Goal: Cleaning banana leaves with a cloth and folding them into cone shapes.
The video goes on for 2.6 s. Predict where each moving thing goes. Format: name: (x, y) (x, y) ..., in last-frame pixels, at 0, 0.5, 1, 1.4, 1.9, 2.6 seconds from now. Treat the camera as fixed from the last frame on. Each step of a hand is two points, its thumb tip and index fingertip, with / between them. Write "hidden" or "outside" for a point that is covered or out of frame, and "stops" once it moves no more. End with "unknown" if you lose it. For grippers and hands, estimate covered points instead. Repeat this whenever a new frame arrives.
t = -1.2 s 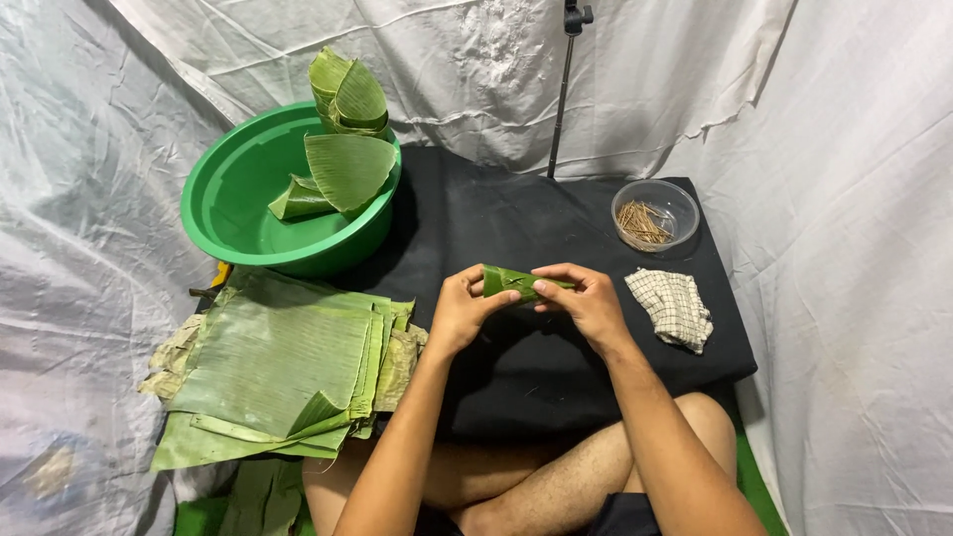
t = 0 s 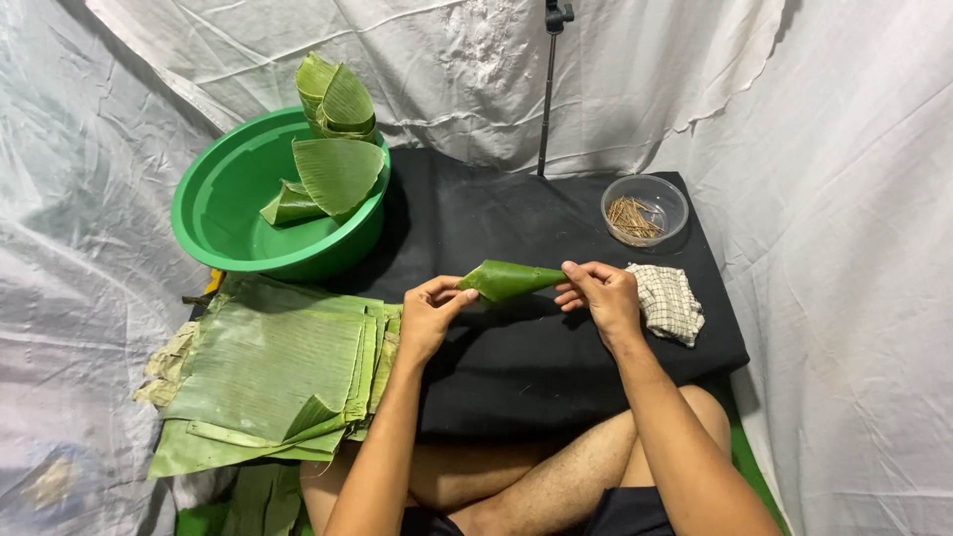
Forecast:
folded banana leaf cone: (509, 280) (510, 282) (509, 284) (512, 272) (507, 271) (497, 257)
left hand: (477, 294)/(472, 280) (476, 293)/(472, 280) (478, 292)/(475, 286) (477, 293)/(477, 282) (459, 289)/(467, 278) (481, 298)/(442, 246)
right hand: (568, 266)/(566, 275) (568, 269)/(568, 281) (567, 271)/(567, 283) (564, 274)/(562, 273) (560, 281)/(561, 268) (554, 286)/(555, 274)

